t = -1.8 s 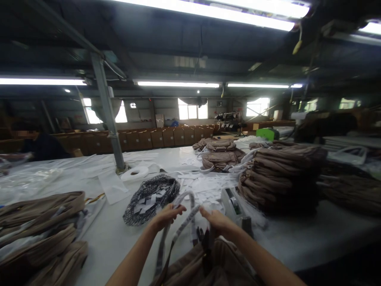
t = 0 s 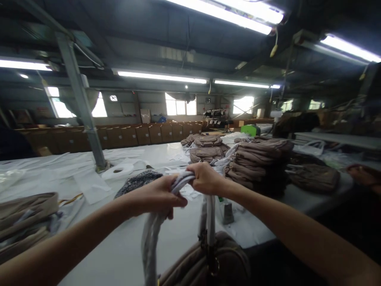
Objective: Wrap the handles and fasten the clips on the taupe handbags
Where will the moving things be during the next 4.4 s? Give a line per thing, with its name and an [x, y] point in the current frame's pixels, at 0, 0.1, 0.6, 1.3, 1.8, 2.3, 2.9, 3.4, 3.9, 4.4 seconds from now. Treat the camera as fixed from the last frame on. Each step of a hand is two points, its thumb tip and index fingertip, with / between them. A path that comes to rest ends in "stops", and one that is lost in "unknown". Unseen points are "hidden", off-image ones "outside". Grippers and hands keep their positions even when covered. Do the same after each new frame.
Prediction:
taupe handbag with white-wrapped handles and charm: [208, 266] [205, 259] [194, 211] [160, 183] [167, 180] [183, 182] [173, 185] [172, 180] [196, 215] [195, 215]
narrow white paper strip: hidden hidden hidden hidden hidden [179, 204] [176, 202] [178, 173] [178, 168] [181, 169]
left hand: [183, 204]/[185, 178] [179, 206]/[184, 197] [153, 168]/[147, 183] [152, 177]/[149, 187] [162, 170]/[154, 181] [175, 171]/[169, 185] [175, 178]/[173, 187] [176, 164]/[174, 168] [181, 161]/[178, 165] [181, 166]/[182, 172]
right hand: [191, 184]/[188, 186] [189, 188]/[192, 189] [187, 173]/[188, 176] [188, 174]/[189, 176] [190, 162]/[187, 171] [171, 188]/[174, 190] [175, 199]/[176, 193] [183, 165]/[183, 170] [177, 163]/[178, 171] [179, 165]/[178, 172]

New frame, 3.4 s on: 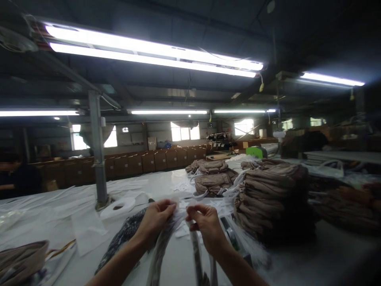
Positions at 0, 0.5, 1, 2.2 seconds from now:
taupe handbag with white-wrapped handles and charm: [176, 226] [205, 282] [204, 282] outside
narrow white paper strip: [182, 216] [182, 209] [185, 211] [181, 196]
left hand: [180, 205]/[178, 208] [185, 202]/[182, 205] [185, 208]/[186, 214] [183, 188]/[180, 193]
right hand: [187, 207]/[187, 212] [181, 204]/[182, 213] [183, 208]/[182, 215] [174, 228]/[173, 211]

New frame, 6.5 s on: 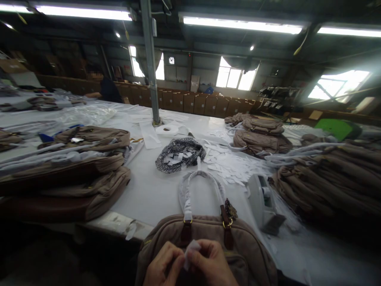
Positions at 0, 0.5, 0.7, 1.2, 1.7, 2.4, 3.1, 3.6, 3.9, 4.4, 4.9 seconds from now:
small white wrapping paper piece: [192, 250] [199, 241] [201, 236] [193, 234] [184, 238] [170, 247] [170, 246] [175, 242] [178, 240] [176, 244] [180, 243]
left hand: [181, 252]/[182, 267] [174, 247]/[181, 246] [177, 247]/[181, 253] [178, 246]/[179, 255] [177, 253]/[177, 252] [170, 252]/[169, 254] [172, 257]/[172, 259] [174, 254]/[174, 249] [173, 250]/[175, 245] [174, 251]/[174, 249] [175, 258]/[179, 255]
right hand: [189, 252]/[186, 255] [198, 233]/[198, 243] [199, 229]/[200, 240] [193, 228]/[191, 238] [182, 238]/[179, 243] [175, 246]/[175, 228] [174, 252]/[167, 251] [178, 249]/[173, 251] [179, 244]/[176, 248] [180, 248]/[177, 251] [178, 245]/[176, 250]

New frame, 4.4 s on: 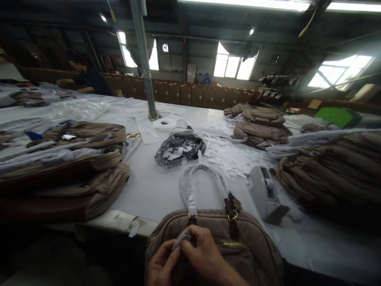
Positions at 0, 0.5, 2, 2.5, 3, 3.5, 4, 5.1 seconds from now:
left hand: [179, 247]/[179, 244] [180, 254]/[185, 250] unknown
right hand: [185, 243]/[182, 246] [183, 240]/[181, 245] [280, 196]/[277, 201] [286, 215]/[280, 219] [218, 252]/[216, 257] [186, 243]/[184, 254] [185, 243]/[185, 253] [201, 234]/[196, 227]

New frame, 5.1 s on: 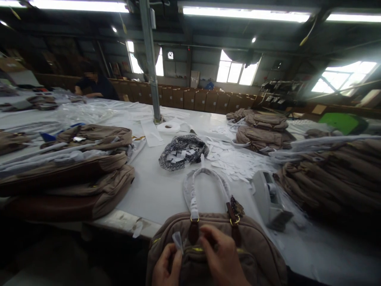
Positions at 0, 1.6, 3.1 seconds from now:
small white wrapping paper piece: [178, 241] [190, 240] [180, 242]
left hand: [183, 249]/[182, 251] [176, 253]/[177, 241] [155, 248]/[161, 248]
right hand: [203, 237]/[198, 229] [188, 238]/[187, 239] [191, 233]/[183, 231]

